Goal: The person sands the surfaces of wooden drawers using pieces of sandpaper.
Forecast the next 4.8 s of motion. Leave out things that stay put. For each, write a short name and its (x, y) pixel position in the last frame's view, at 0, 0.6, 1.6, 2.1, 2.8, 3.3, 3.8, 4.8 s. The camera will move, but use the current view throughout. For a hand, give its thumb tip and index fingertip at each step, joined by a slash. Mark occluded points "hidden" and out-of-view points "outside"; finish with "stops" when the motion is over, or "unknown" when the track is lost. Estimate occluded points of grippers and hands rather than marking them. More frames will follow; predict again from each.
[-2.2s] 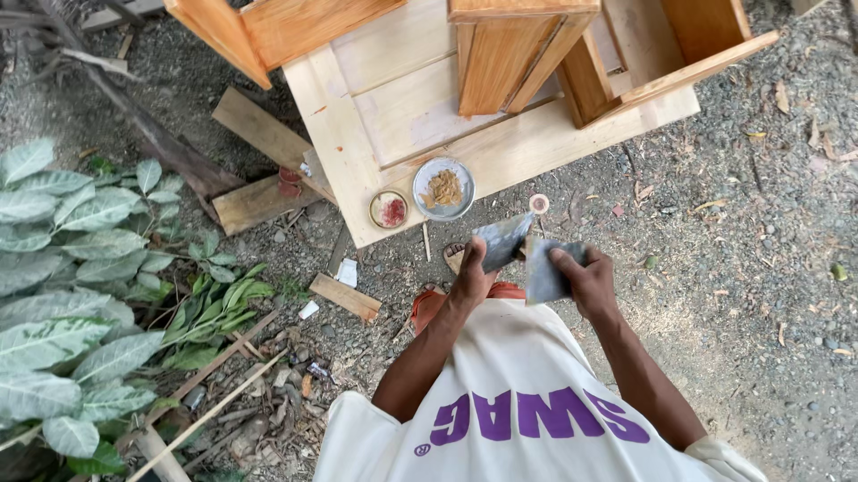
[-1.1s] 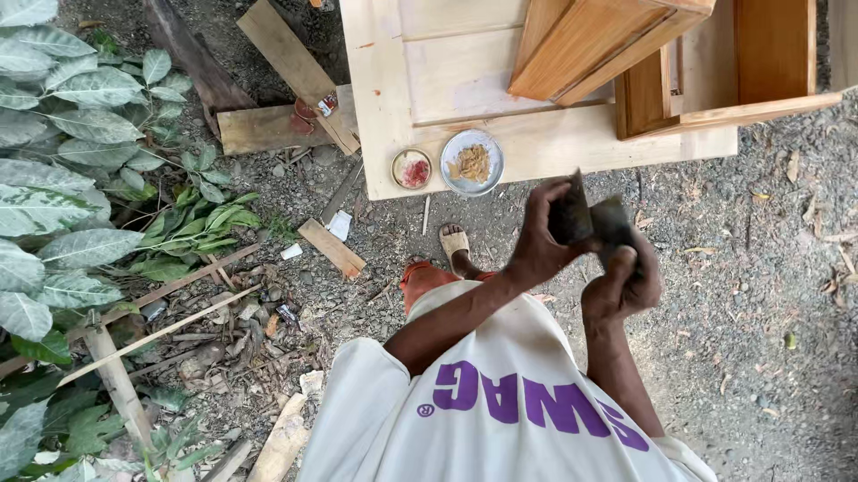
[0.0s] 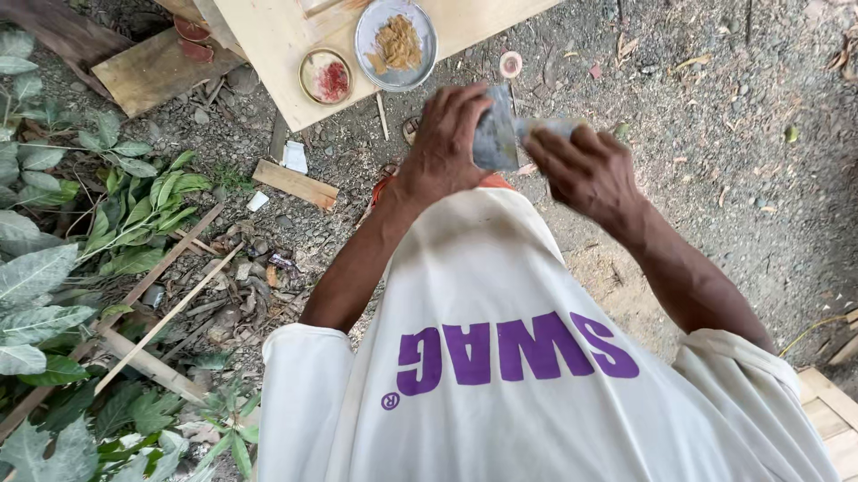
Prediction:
dark metal scraper plate: (495, 129) (503, 157) (561, 153) (351, 119) (327, 64) (380, 118) (372, 112) (329, 63)
gray metal scraper plate: (547, 133) (535, 160) (573, 146) (410, 118) (345, 90) (384, 149) (384, 142) (335, 88)
left hand: (505, 173)/(490, 97) (516, 197)/(499, 134) (491, 114)/(478, 77) (365, 129)/(370, 109) outside outside outside outside
right hand: (548, 148)/(528, 136) (560, 167)/(546, 158) (587, 134)/(584, 132) (419, 97)/(408, 78) (355, 84)/(358, 79) (398, 148)/(404, 136) (399, 137)/(404, 122) (344, 81)/(357, 68)

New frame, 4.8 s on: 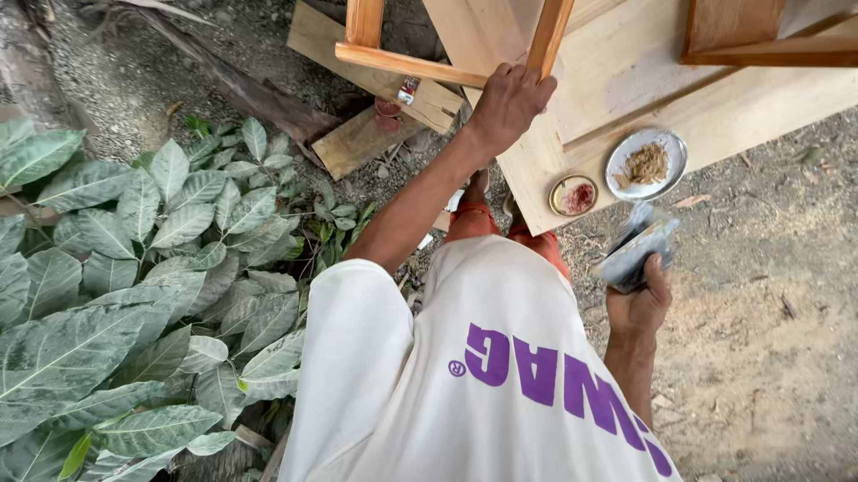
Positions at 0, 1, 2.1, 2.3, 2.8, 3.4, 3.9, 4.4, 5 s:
dark metal scraper plate: (630, 233) (644, 232) (656, 250) (656, 248) (677, 267) (634, 244) (650, 274) (672, 297) (599, 265)
gray metal scraper plate: (637, 256) (644, 262) (647, 283) (646, 280) (663, 298) (629, 268) (694, 294) (794, 283) (703, 231)
wooden drawer: (452, 29) (467, 59) outside outside outside outside outside outside hidden
left hand: (542, 99)/(538, 91) (520, 72)/(542, 63) (444, 74)/(452, 49) (426, 43)/(438, 23) outside (627, 246)/(650, 221) (619, 291)/(654, 227) (673, 305)/(681, 267) (599, 272)/(591, 252)
right hand: (656, 260)/(655, 236) (664, 268)/(664, 244) (669, 287)/(670, 269) (670, 287)/(671, 273) (687, 306)/(687, 292) (653, 261)/(641, 251) (714, 285)/(705, 274) (806, 283)/(813, 272) (710, 231)/(712, 220)

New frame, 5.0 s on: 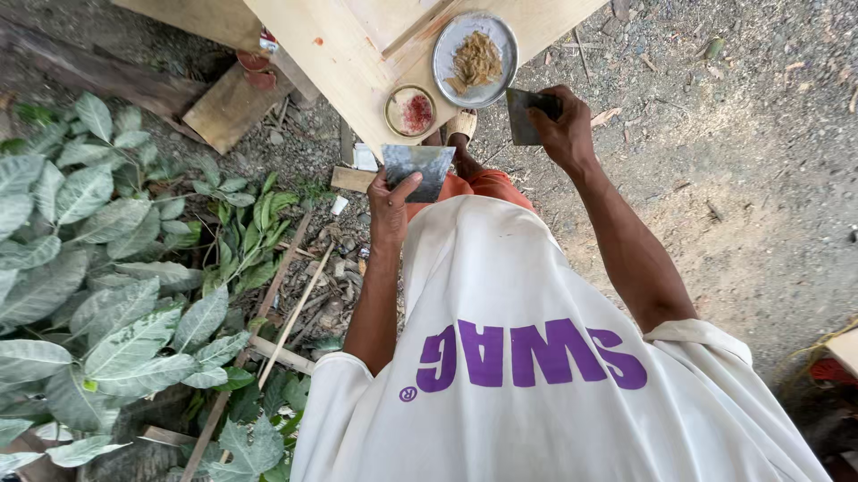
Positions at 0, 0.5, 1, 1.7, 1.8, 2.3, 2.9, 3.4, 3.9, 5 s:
dark metal scraper plate: (418, 171) (391, 168) (434, 163) (425, 171) (424, 168) (438, 143) (500, 113) (509, 124) (421, 170) (387, 186)
gray metal scraper plate: (531, 116) (464, 136) (518, 90) (504, 95) (503, 93) (503, 102) (557, 105) (602, 101) (563, 123) (443, 133)
left hand: (416, 179)/(410, 159) (385, 174)/(380, 167) (425, 168)/(423, 156) (417, 172)/(417, 167) (416, 170)/(416, 165) (425, 138)/(428, 135) (487, 99)/(495, 95) (487, 114)/(496, 92) (399, 168)/(406, 155) (375, 186)/(376, 180)
right hand: (535, 115)/(538, 103) (463, 131)/(463, 118) (525, 78)/(520, 74) (502, 82)/(504, 72) (502, 82)/(502, 70) (504, 90)/(502, 86) (550, 136)/(533, 127) (586, 135)/(576, 132) (570, 116)/(571, 96) (440, 125)/(438, 114)

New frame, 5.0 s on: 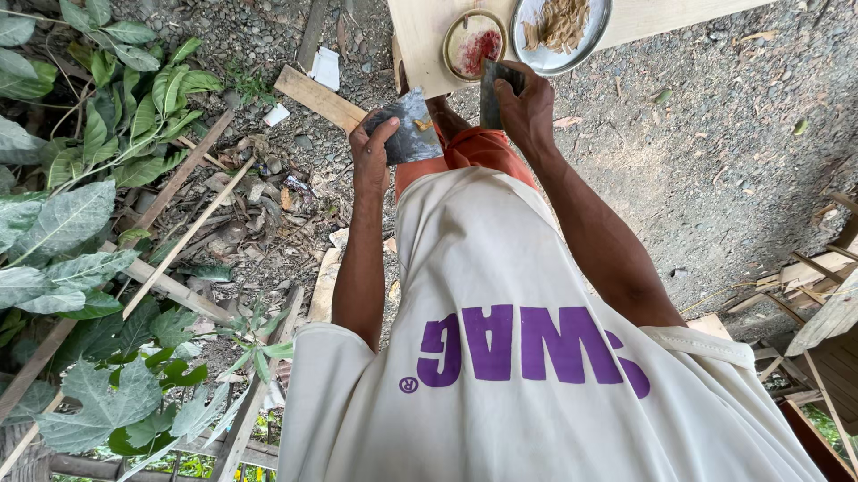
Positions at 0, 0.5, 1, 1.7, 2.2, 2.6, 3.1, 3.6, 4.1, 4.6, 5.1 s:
dark metal scraper plate: (406, 129) (405, 128) (452, 122) (525, 119) (530, 121) (482, 113) (465, 115) (466, 112) (493, 104) (560, 109) (534, 113)
gray metal scraper plate: (497, 92) (511, 96) (576, 87) (620, 104) (633, 98) (592, 62) (563, 45) (549, 52) (585, 85) (638, 122) (633, 116)
left hand: (393, 123)/(394, 116) (391, 120)/(391, 111) (441, 112)/(444, 104) (518, 101)/(520, 73) (523, 104)/(527, 76) (466, 97)/(475, 88) (450, 102)/(456, 96) (449, 99)/(455, 91) (477, 90)/(479, 82) (545, 86)/(552, 76) (519, 95)/(530, 77)
right hand: (501, 82)/(499, 68) (515, 90)/(516, 73) (582, 81)/(580, 69) (608, 122)/(589, 125) (603, 117)/(601, 120) (603, 68)/(597, 66) (571, 46)/(565, 47) (563, 61)/(553, 61) (591, 82)/(585, 83) (623, 142)/(631, 136) (622, 132)/(621, 123)

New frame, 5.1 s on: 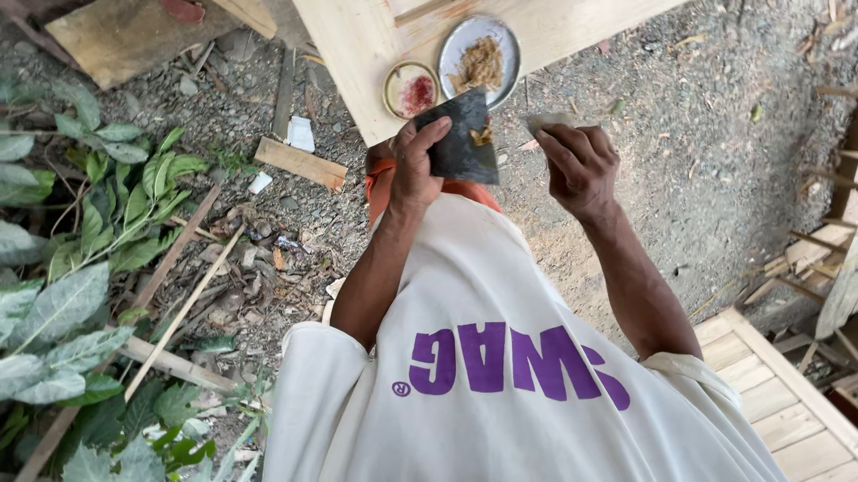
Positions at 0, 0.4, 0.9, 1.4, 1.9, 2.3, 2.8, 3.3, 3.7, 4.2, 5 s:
dark metal scraper plate: (460, 138) (351, 154) (351, 164) (348, 164) (361, 152) (398, 134) (481, 116) (629, 131) (781, 148) (829, 160) outside
gray metal scraper plate: (547, 126) (441, 128) (438, 121) (434, 120) (442, 124) (454, 115) (573, 107) (758, 160) outside outside outside
left hand: (442, 124)/(451, 109) (326, 151)/(328, 141) (328, 160)/(331, 150) (327, 161)/(329, 152) (340, 148)/(345, 141) (380, 124)/(388, 115) (470, 91)/(493, 83) (624, 105)/(627, 104) (795, 117)/(786, 112) (846, 138)/(841, 127) outside
right hand: (544, 141)/(537, 133) (441, 126)/(442, 124) (443, 117)/(439, 114) (440, 121)/(436, 109) (449, 130)/(442, 110) (465, 135)/(448, 123) (545, 141)/(541, 143) (688, 175)/(694, 184) (852, 176)/(854, 181) outside outside

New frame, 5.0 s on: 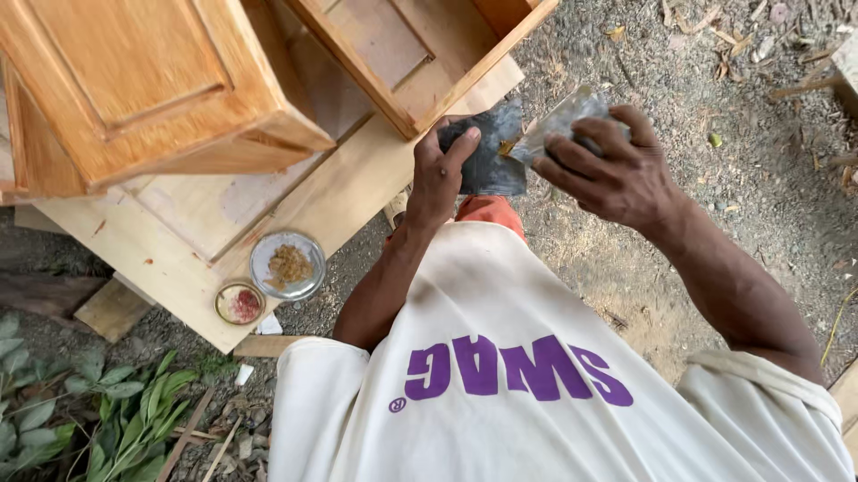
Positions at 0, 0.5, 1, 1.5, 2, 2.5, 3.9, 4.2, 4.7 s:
dark metal scraper plate: (488, 151) (520, 99) (539, 103) (502, 103) (548, 109) (532, 119) (499, 127) (506, 138) (498, 159)
gray metal scraper plate: (564, 130) (583, 74) (599, 66) (602, 96) (586, 112) (609, 101) (547, 117) (594, 95) (557, 113)
left hand: (473, 130)/(478, 123) (499, 85)/(502, 75) (519, 88)/(519, 74) (477, 107)/(477, 98) (541, 116)/(538, 100) (504, 115)/(505, 106) (495, 151)/(485, 130) (485, 141)/(479, 131) (470, 162)/(473, 149)
right hand: (553, 155)/(536, 160) (583, 111)/(571, 104) (610, 93)/(595, 110) (622, 82)/(609, 69) (594, 102)/(587, 88) (621, 120)/(631, 116) (561, 110)/(554, 89) (615, 94)/(618, 81) (573, 145)/(561, 132)

